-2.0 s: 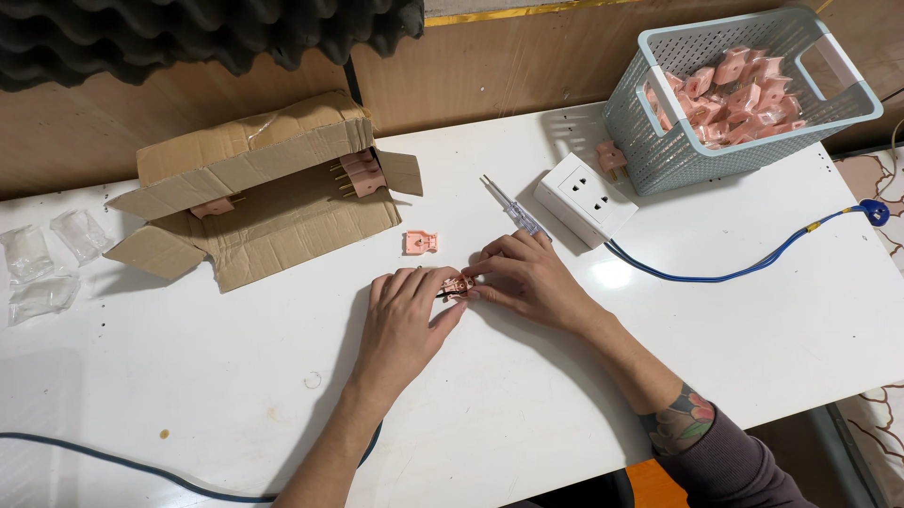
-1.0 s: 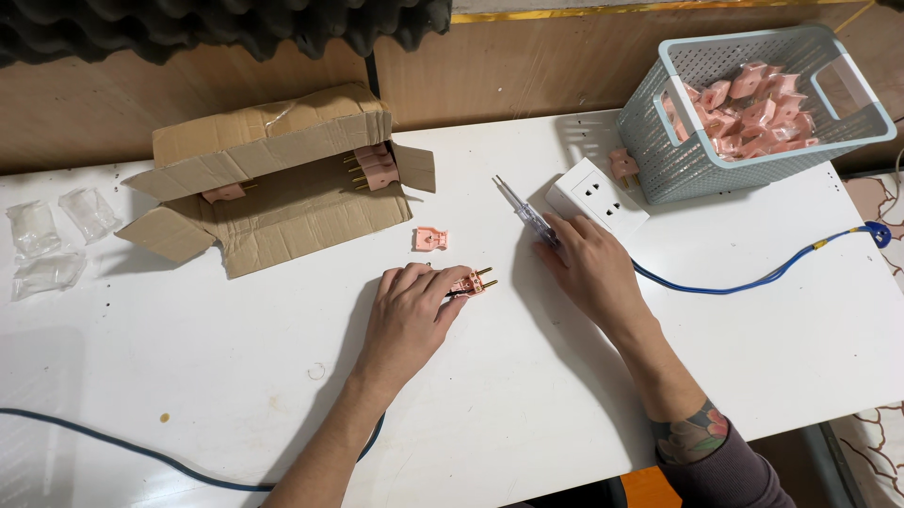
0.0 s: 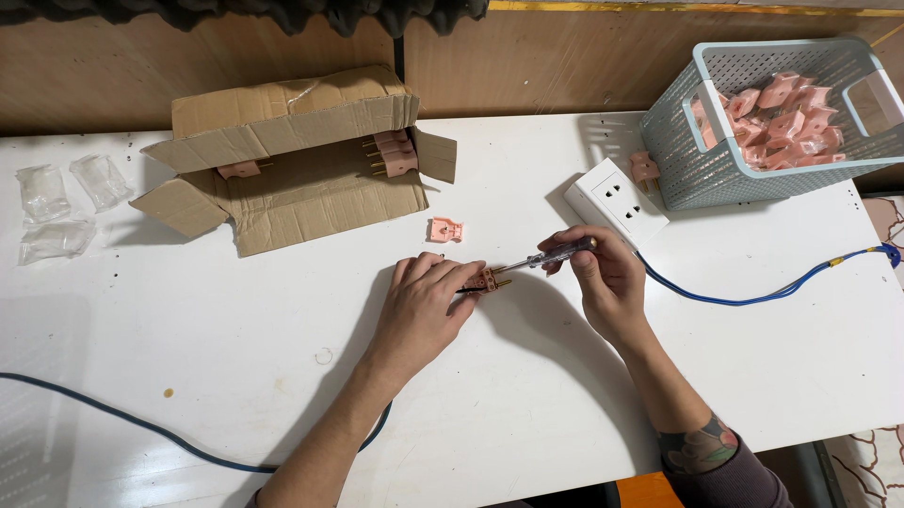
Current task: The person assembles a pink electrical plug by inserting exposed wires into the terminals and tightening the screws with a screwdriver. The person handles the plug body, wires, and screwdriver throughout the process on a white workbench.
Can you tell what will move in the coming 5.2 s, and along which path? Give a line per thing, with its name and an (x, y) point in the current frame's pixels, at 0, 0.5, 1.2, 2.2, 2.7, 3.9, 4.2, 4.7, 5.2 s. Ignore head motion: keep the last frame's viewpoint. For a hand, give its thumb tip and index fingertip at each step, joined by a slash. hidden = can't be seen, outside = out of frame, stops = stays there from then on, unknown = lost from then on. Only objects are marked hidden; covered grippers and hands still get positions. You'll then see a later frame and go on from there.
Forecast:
clear-handled tester screwdriver: (545, 257) (541, 262) (541, 264) (532, 266) stops
left hand: (473, 297)/(481, 269) (473, 296)/(482, 276) (474, 296)/(481, 278) (488, 293)/(484, 273) stops
right hand: (577, 248)/(560, 237) (567, 257)/(552, 247) (568, 262)/(549, 246) (561, 268)/(540, 235) (549, 271)/(536, 255) (560, 266)/(537, 248) (544, 271)/(543, 258) (563, 279)/(534, 256) (544, 271)/(553, 258)

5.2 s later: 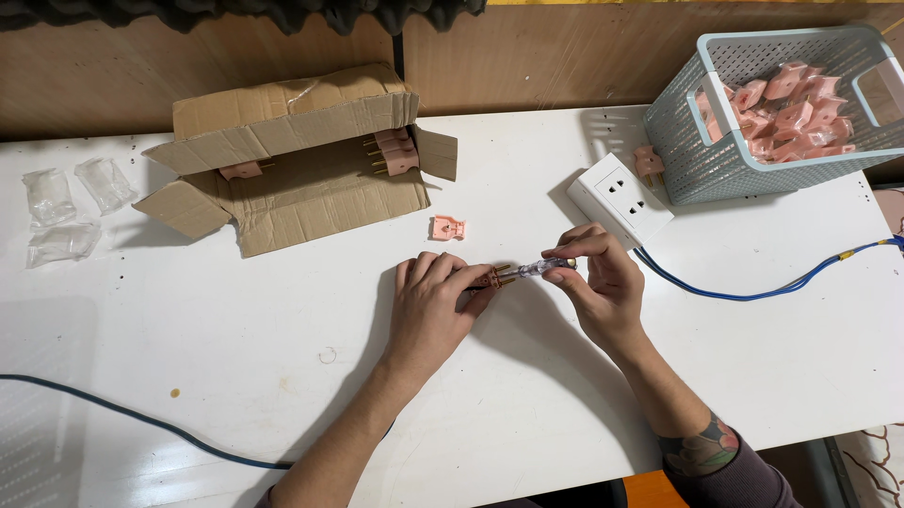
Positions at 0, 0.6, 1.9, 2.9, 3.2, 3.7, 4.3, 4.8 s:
clear-handled tester screwdriver: (533, 268) (538, 267) (535, 278) (572, 210) (571, 192) (555, 195) (537, 215) (527, 216)
left hand: (496, 293)/(490, 271) (496, 291)/(489, 274) (492, 294)/(490, 273) (491, 274)/(466, 234) (394, 215)/(394, 206) (337, 223)/(399, 277) (365, 235)/(388, 303) (425, 273)/(454, 230)
right hand: (547, 269)/(555, 256) (557, 268)/(539, 250) (554, 279)/(531, 269) (599, 240)/(616, 237) (581, 230)/(601, 231) (577, 224)/(580, 220) (547, 240)/(552, 223) (537, 249)/(543, 225)

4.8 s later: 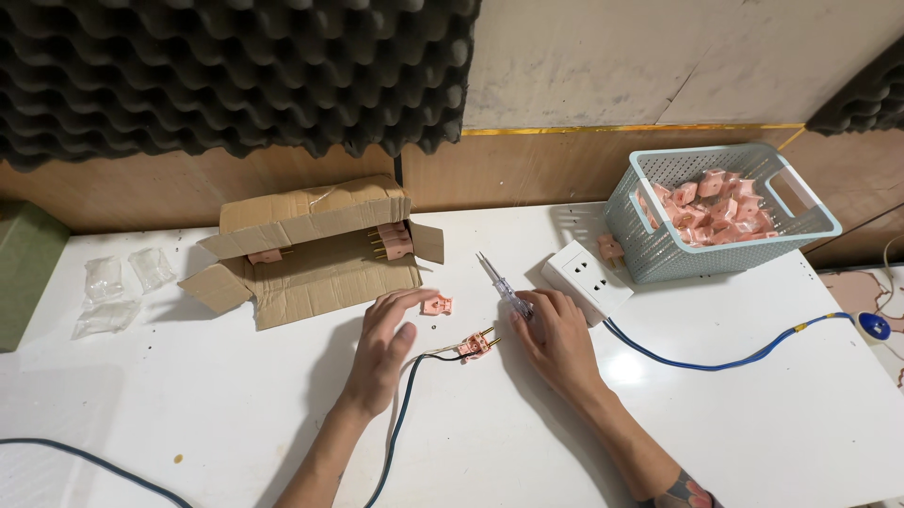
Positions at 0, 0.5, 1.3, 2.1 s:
left hand: (409, 328)/(436, 297) (456, 352)/(423, 268) (325, 311)/(347, 251) (431, 326)/(432, 320)
right hand: (514, 317)/(519, 296) (498, 334)/(521, 272) (608, 290)/(584, 252) (485, 357)/(483, 327)

